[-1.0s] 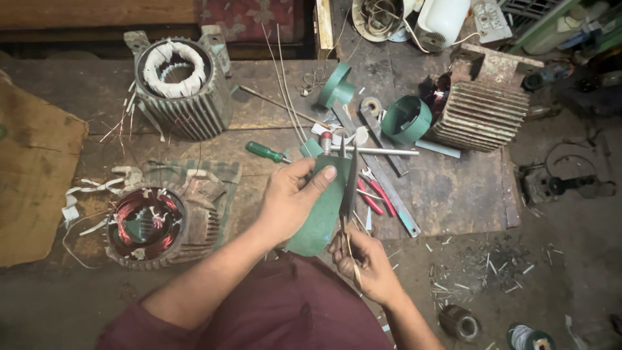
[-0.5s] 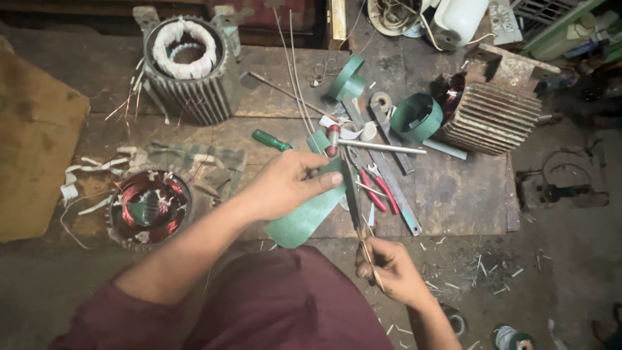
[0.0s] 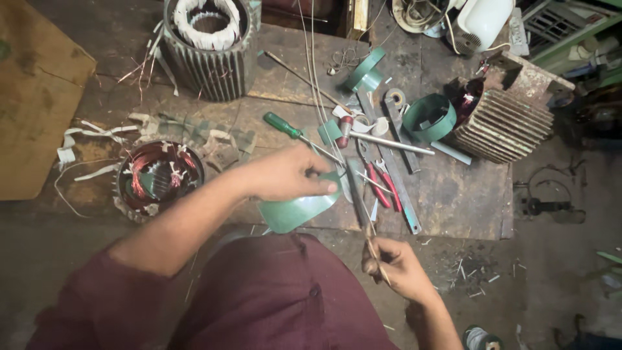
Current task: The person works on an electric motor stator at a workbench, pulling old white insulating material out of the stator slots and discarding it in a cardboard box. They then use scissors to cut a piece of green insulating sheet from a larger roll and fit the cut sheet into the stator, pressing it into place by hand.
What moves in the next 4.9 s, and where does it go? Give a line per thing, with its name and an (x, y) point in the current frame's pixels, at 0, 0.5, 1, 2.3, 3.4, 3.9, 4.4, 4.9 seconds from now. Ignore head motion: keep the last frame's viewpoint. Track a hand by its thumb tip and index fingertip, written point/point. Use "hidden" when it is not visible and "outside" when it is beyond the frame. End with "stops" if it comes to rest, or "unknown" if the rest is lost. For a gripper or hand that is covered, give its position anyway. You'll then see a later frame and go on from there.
green insulating sheet piece: (296, 209) (279, 212) (266, 199) (200, 150) hidden hidden hidden hidden
brass-handled scissors: (367, 226) (395, 192) (385, 181) stops
stator with copper windings: (163, 177) (163, 177) (167, 172) (179, 183) (179, 189) (185, 193) (185, 192) (186, 188)
left hand: (331, 188)/(316, 185) (267, 194)/(268, 179) (152, 185)/(145, 166) (86, 156)/(94, 143) (97, 163)/(99, 159) (132, 150)/(121, 148) (126, 154)/(114, 155) (134, 157)/(128, 168)
right hand: (362, 263)/(369, 262) (399, 203)/(404, 199) (264, 193)/(266, 180) (213, 160)/(222, 149) (154, 159)/(153, 150) (171, 163)/(170, 148) (166, 161)/(187, 158) (163, 156)/(179, 153)

